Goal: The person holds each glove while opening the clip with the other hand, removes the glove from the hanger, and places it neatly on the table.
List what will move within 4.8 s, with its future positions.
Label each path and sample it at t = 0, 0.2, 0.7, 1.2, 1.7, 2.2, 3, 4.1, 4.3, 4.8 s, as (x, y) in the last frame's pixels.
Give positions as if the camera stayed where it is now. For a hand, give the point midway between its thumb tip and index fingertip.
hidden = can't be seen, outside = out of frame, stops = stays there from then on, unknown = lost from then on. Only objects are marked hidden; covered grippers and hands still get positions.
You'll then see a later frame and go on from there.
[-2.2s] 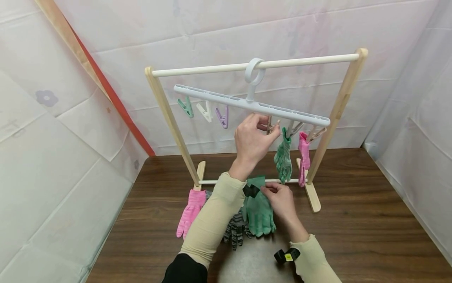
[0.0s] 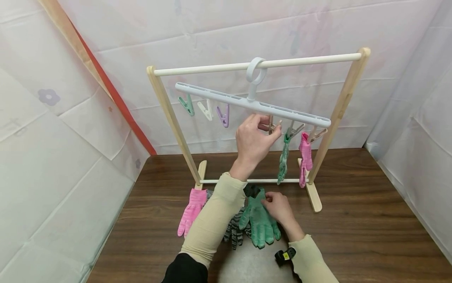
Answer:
right hand: (257, 199) (258, 198) (259, 193) (255, 190) (253, 186) (260, 179) (283, 161) stops

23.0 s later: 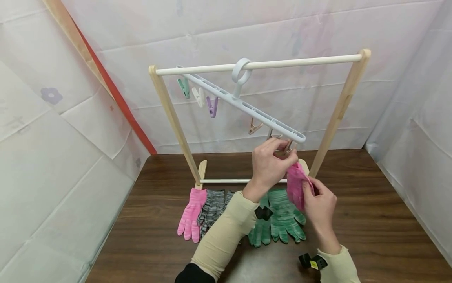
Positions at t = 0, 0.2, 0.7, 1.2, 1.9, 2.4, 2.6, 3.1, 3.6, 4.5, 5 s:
pink knit glove: (297, 186) (299, 187) (302, 191) (307, 194) (311, 200) (312, 206) (312, 208) (310, 212) stops
left hand: (288, 147) (288, 148) (289, 149) (291, 149) (292, 150) (294, 149) (294, 150) (295, 151) stops
right hand: (300, 180) (302, 180) (307, 181) (314, 183) (316, 188) (317, 192) (316, 194) (314, 197) (313, 200) (314, 200) (319, 200)

